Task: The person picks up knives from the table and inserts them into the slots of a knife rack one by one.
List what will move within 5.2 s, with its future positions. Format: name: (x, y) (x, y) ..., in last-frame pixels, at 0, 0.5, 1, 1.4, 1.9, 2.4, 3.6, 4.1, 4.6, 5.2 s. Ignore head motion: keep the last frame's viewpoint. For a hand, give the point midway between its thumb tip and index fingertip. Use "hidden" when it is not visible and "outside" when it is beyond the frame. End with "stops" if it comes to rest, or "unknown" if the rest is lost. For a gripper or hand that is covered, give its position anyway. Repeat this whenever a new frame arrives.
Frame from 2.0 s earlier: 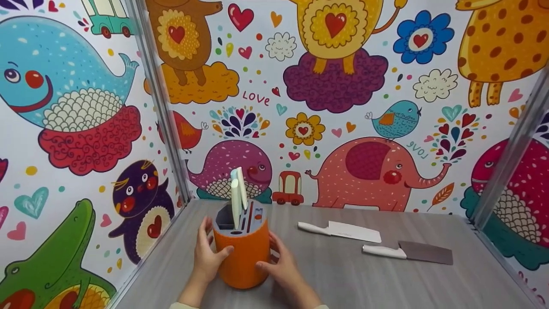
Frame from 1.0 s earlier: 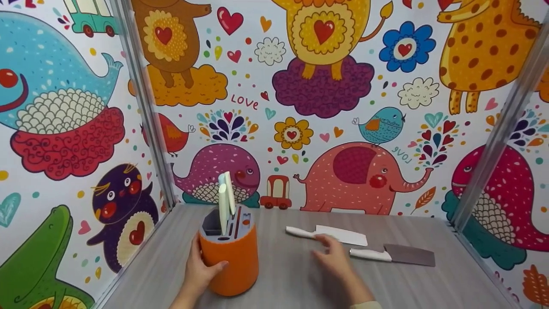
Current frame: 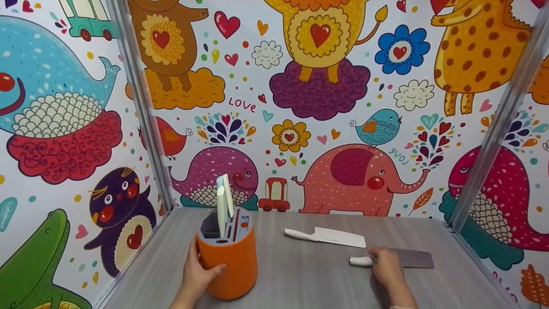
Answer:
gray-bladed cleaver with white handle: (398, 258) (390, 267) (353, 245) (346, 246) (329, 250) (312, 260) (282, 236) (252, 204) (235, 187) (237, 196)
left hand: (212, 246) (212, 246) (212, 247) (199, 238) (258, 225) (308, 229) (281, 201) (250, 170) (227, 153) (232, 166)
right hand: (373, 262) (362, 266) (346, 244) (345, 233) (328, 236) (307, 246) (312, 226) (259, 252) (248, 257) (248, 256)

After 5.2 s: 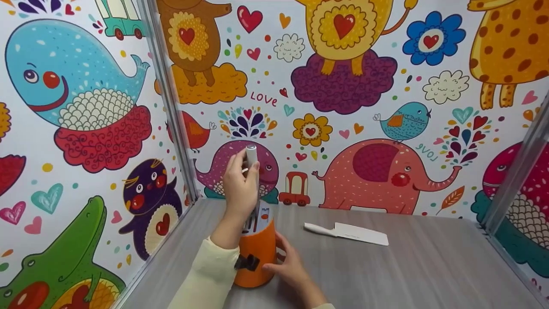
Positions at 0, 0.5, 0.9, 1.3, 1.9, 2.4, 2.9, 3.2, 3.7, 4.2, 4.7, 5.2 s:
gray-bladed cleaver with white handle: (257, 189) (261, 192) (263, 191) (261, 190) (257, 212) stops
white-bladed knife with white handle: (346, 231) (346, 231) (346, 231) (346, 231) (346, 231) (346, 231) (346, 231) (346, 231) (344, 230) (343, 232) (340, 240) (329, 239)
left hand: (253, 159) (261, 176) (264, 183) (261, 182) (257, 222) (231, 235) (234, 240) stops

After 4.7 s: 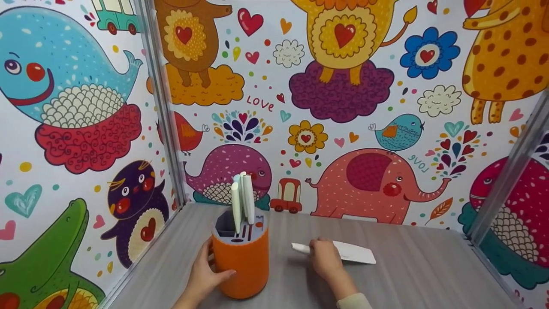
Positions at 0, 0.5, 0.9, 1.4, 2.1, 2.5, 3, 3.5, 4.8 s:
white-bladed knife with white handle: (335, 251) (327, 250) (322, 256) (317, 259) (298, 266) (297, 266) (289, 259) (275, 231) (251, 189)
left hand: (224, 251) (224, 252) (221, 250) (232, 240) (297, 238) (297, 240) (287, 232) (267, 204) (243, 162)
right hand: (310, 254) (319, 245) (317, 241) (309, 242) (291, 250) (289, 250) (292, 248) (291, 253) (261, 257)

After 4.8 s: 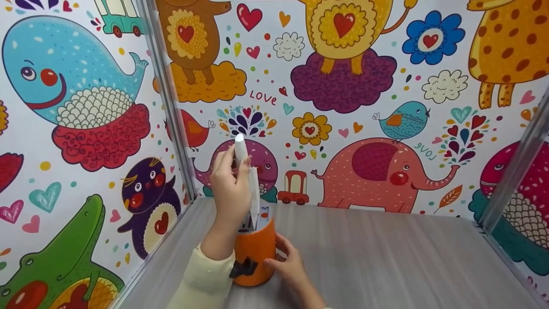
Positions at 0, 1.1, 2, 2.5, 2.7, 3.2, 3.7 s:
white-bladed knife with white handle: (250, 179) (255, 203) (254, 210) (256, 216) (256, 215) (255, 215) hidden
left hand: (244, 154) (250, 181) (252, 191) (254, 199) stops

